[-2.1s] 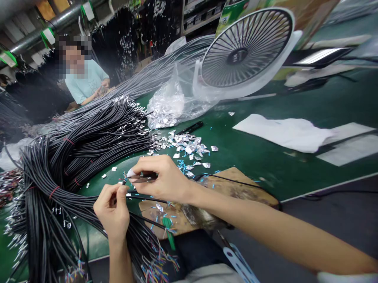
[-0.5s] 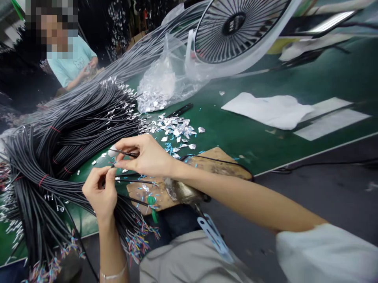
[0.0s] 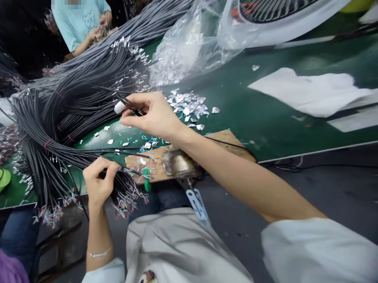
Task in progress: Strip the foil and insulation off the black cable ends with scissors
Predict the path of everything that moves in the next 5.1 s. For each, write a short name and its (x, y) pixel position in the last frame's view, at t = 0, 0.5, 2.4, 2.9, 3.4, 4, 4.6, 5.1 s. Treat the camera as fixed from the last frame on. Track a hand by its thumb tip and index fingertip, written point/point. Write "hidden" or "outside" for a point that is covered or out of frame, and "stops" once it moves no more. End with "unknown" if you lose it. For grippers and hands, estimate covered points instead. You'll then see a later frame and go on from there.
small dark scissors (thread snips): (132, 108) (126, 136) (95, 138) (115, 120) (126, 112) (144, 99) (136, 108) (137, 116)
black cable bundle with red ties: (47, 144) (47, 144) hidden hidden hidden (59, 159) stops
left hand: (114, 161)/(119, 168) (96, 173)/(96, 172) unknown
right hand: (123, 120)/(112, 116) (119, 143)/(127, 144) (94, 152)/(92, 147) (115, 131)/(112, 126) (138, 116)/(134, 118) (152, 105)/(142, 106) (119, 104)/(120, 115) (122, 113)/(123, 122)

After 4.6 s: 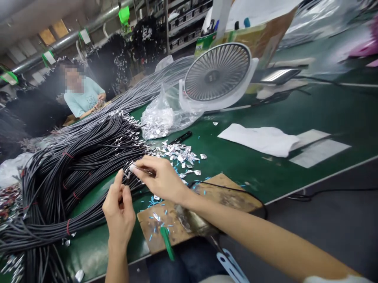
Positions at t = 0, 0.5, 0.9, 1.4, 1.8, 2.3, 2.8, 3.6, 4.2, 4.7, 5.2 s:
small dark scissors (thread snips): (145, 170) (148, 178) (150, 177) (145, 173) (149, 182) (153, 175) (156, 183) (160, 162) (151, 182) (154, 169) (152, 194)
single black cable: (125, 181) (129, 180) (130, 181) (124, 184) (124, 185) (125, 188) (133, 188) (149, 190) (133, 187) (132, 188) (128, 185)
left hand: (125, 188)/(120, 171) (129, 183)/(133, 184) (129, 184)/(133, 185) (124, 187)/(125, 187) (124, 188)/(126, 187) (123, 185)/(128, 201) (133, 186)/(140, 201) (142, 190)/(148, 193) (131, 188)/(138, 190) (128, 190)/(133, 189) (126, 187)/(129, 187)
right hand: (132, 168)/(133, 176) (135, 176)/(137, 183) (138, 175)/(143, 186) (134, 176)/(127, 167) (134, 179)/(127, 185) (135, 181)/(129, 174) (142, 178)/(132, 179) (147, 170)/(137, 162) (140, 178)/(138, 185) (137, 176)/(146, 187) (139, 188)/(139, 197)

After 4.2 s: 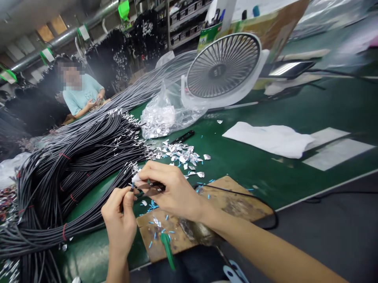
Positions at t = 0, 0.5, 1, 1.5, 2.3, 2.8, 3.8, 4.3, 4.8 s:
small dark scissors (thread snips): (151, 186) (155, 173) (152, 200) (155, 187) (155, 187) (156, 184) (157, 179) (156, 182) (154, 193)
left hand: (130, 192)/(137, 194) (127, 195)/(131, 194) (124, 192)/(128, 191) (128, 192)/(132, 191) (129, 193)/(131, 190) (129, 193)/(133, 192) (127, 195)/(133, 191) (128, 193)/(135, 195) (125, 196)/(130, 189)
right hand: (139, 182)/(137, 190) (136, 181)/(146, 192) (138, 194)/(138, 203) (138, 185)/(136, 190) (138, 183)/(138, 191) (138, 183)/(138, 192) (138, 178)/(152, 194) (142, 181)/(149, 195) (141, 194)/(135, 198)

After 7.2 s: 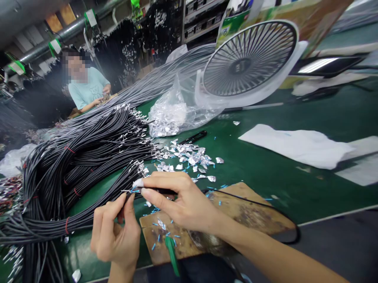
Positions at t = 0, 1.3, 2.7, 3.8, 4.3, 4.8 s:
small dark scissors (thread snips): (159, 191) (160, 192) (163, 183) (160, 168) (164, 169) (158, 179)
single black cable: (128, 194) (128, 196) (138, 195) (140, 192) stops
left hand: (132, 199)/(125, 195) (130, 200)/(125, 200) (134, 199)/(140, 202) (137, 193)/(142, 200) (133, 192)/(140, 207) (140, 193)/(145, 202)
right hand: (143, 188)/(132, 192) (143, 190)/(131, 192) (142, 182)/(151, 193) (140, 182)/(152, 187) (151, 161)/(157, 173) (143, 182)/(153, 185)

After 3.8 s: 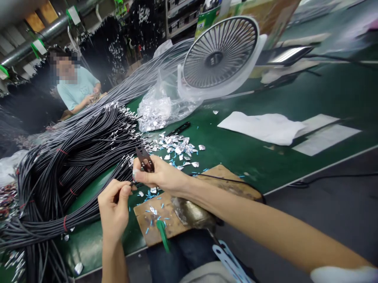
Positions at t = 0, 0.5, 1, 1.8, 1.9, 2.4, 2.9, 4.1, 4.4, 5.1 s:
small dark scissors (thread snips): (145, 160) (149, 161) (144, 171) (144, 165) (148, 164) (150, 171) (153, 170) (146, 178) (149, 170) (143, 177)
single black cable: (131, 185) (129, 185) (132, 186) (135, 186) (136, 186) (128, 183) (132, 183) (129, 179) (131, 185) (122, 185)
left hand: (127, 185)/(133, 192) (124, 185)/(131, 198) (130, 185)/(136, 193) (135, 187)/(135, 190) (134, 188)/(136, 195) (129, 185)/(134, 196) (132, 186)/(134, 200) (130, 182)/(125, 174) (129, 187)/(132, 181) (121, 188)/(125, 186)
right hand: (129, 175)/(139, 178) (137, 155)/(143, 165) (132, 175)/(141, 176) (131, 169)/(144, 175) (138, 160)/(148, 167) (134, 171)/(144, 182) (141, 173)/(143, 182) (137, 180)/(138, 184) (135, 179)/(143, 189) (134, 175)/(127, 176)

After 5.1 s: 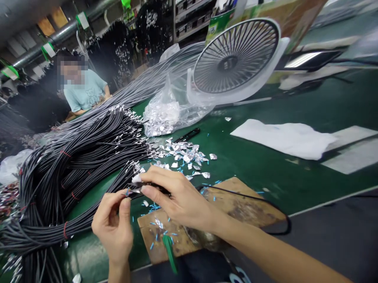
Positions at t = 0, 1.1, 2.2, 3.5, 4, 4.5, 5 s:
small dark scissors (thread snips): (151, 187) (157, 190) (159, 185) (160, 190) (156, 192) (161, 180) (158, 192)
single black cable: (127, 193) (131, 191) (137, 198) (139, 195) (136, 196) (131, 195) (131, 196)
left hand: (126, 197)/(130, 194) (131, 199)/(129, 191) (137, 198)/(139, 215) (142, 193)/(141, 208) (135, 194)/(140, 213) (133, 196)/(136, 201) (133, 197)/(132, 200)
right hand: (141, 185)/(133, 184) (140, 186)/(132, 191) (135, 190)/(144, 193) (141, 192)/(154, 204) (139, 190)/(151, 205) (144, 180)/(146, 185) (142, 190)/(133, 192)

